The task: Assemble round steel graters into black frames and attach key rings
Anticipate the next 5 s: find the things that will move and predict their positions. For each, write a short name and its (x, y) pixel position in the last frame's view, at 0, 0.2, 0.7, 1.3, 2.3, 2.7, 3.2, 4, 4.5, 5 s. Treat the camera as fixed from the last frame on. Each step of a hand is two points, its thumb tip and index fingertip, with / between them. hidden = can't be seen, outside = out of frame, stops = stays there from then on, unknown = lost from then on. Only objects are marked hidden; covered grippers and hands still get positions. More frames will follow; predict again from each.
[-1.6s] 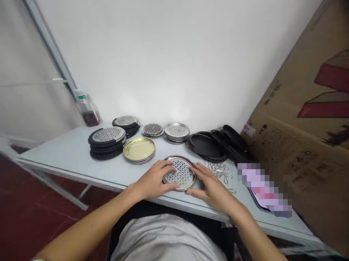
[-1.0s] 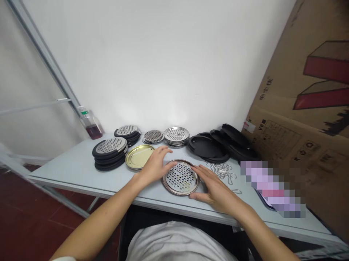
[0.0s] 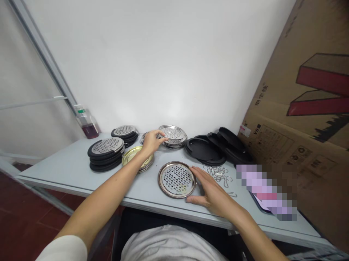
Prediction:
round steel dish with perforated insert: (177, 179) (177, 179) (177, 179) (177, 179) (174, 185) (174, 185) (174, 184) (175, 185) (188, 186) (192, 191)
round perforated steel grater lid: (172, 133) (174, 138) (184, 168) (176, 175) (177, 176) (177, 177) (177, 176) (179, 177) (190, 178) (194, 184)
left hand: (167, 138)/(164, 136) (163, 148)/(159, 145) (161, 167)/(162, 164) (162, 176)/(161, 168) (168, 192)/(165, 169) (171, 197)/(168, 168) (171, 198)/(168, 169) (171, 201)/(170, 171) (180, 158)/(186, 147) (190, 152)/(192, 149)
right hand: (188, 200)/(189, 168) (194, 179)/(201, 155) (210, 172)/(208, 166) (190, 178)/(190, 168) (188, 195)/(190, 170) (188, 193)/(191, 170) (187, 196)/(189, 170) (193, 176)/(195, 164) (204, 176)/(201, 167) (208, 179)/(203, 171)

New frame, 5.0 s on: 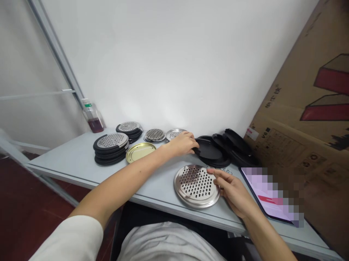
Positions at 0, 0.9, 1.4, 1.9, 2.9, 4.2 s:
round steel dish with perforated insert: (197, 191) (206, 181) (202, 181) hidden hidden hidden
round perforated steel grater lid: (197, 183) (206, 175) (202, 174) (199, 174) (187, 173) (184, 174)
round black plastic frame: (209, 149) (178, 175) (174, 172) (174, 172) (177, 176) (178, 178)
left hand: (194, 152)/(197, 149) (184, 196)/(187, 185) unknown
right hand: (212, 180)/(207, 171) (221, 171)/(218, 166) (217, 173)/(215, 167) (215, 172)/(212, 166) (192, 188)/(197, 168) (196, 190)/(196, 168)

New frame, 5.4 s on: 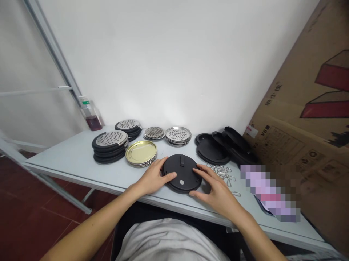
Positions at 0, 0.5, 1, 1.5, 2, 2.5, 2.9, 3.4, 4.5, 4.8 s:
small metal key ring clip: hidden hidden hidden hidden (221, 173) (199, 161) (182, 166) (181, 163) (181, 158) (181, 159)
small metal key ring: hidden hidden hidden hidden hidden hidden (222, 173) (183, 162) stops
left hand: (174, 173)/(170, 157) (178, 185)/(171, 159) (175, 183)/(169, 157) (207, 177)/(210, 175) (221, 178)/(220, 176) (198, 163)/(196, 164) (180, 167)/(181, 167) (182, 167)/(182, 165) (179, 160)/(177, 158) (180, 161)/(180, 162)
right hand: (192, 191)/(193, 170) (190, 193)/(192, 171) (201, 180)/(201, 169) (240, 177)/(232, 175) (235, 179)/(228, 179) (236, 180)/(226, 178) (228, 174)/(223, 175) (180, 161)/(182, 163) (188, 160)/(187, 159) (187, 162)/(182, 161)

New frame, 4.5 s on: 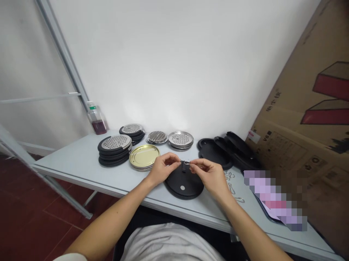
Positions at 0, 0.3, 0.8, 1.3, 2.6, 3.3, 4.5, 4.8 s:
round black plastic frame: (184, 181) (184, 181) (184, 181) (184, 181) (184, 181) (184, 181) (183, 188) (183, 188)
right hand: (191, 164)/(190, 164) (190, 166)/(185, 165) (189, 169)/(183, 167) (192, 166)/(186, 170) (189, 165)/(186, 169) (186, 171)/(181, 165) (190, 167)/(185, 167) (190, 167)/(185, 167)

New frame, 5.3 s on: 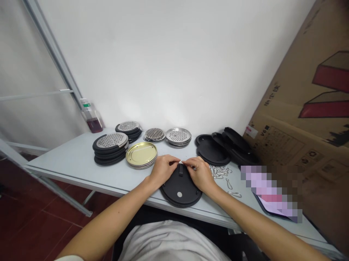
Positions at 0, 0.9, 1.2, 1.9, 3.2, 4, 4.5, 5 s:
round perforated steel grater lid: hidden hidden hidden hidden (183, 168) (179, 165) (185, 162) (191, 161)
round black plastic frame: (181, 185) (180, 186) (180, 186) (180, 185) (180, 157) (172, 168) (179, 167) (185, 167)
left hand: (176, 163)/(182, 161) (177, 165)/(183, 165) (178, 164)/(184, 162) (175, 162)/(186, 159) (181, 163)/(181, 157) (175, 161)/(169, 149) (182, 169)/(173, 146) (182, 179)/(176, 160)
right hand: (187, 164)/(181, 164) (188, 167)/(184, 171) (188, 166)/(185, 166) (190, 165)/(186, 160) (194, 152)/(189, 159) (191, 160)/(191, 165) (194, 154)/(193, 158) (198, 152)/(195, 153)

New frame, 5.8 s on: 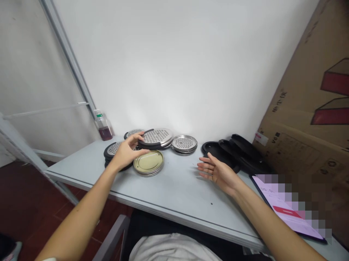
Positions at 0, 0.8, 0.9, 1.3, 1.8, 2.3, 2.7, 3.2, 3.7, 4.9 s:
round perforated steel grater lid: (156, 136) (121, 143) stops
round black plastic frame: (152, 141) (117, 147) stops
round gold metal dish: (148, 161) (148, 161) (148, 161) (148, 161) (150, 158) (149, 159) (176, 171) (188, 182) (191, 186) (191, 185)
left hand: (149, 151)/(143, 142) (112, 154)/(109, 147) (111, 155)/(108, 148) (122, 149)/(120, 146) (160, 167)/(160, 167) (158, 164)/(159, 166) (183, 187)/(188, 189) (187, 204)/(185, 174) (174, 180)/(179, 174) (177, 172)/(178, 164)
right hand: (207, 154)/(201, 159) (202, 158)/(197, 162) (202, 159)/(197, 162) (201, 160)/(196, 163) (193, 188)/(192, 175) (197, 200)/(195, 178) (198, 203)/(204, 169) (200, 202)/(201, 180) (200, 206)/(201, 175) (199, 203)/(200, 172)

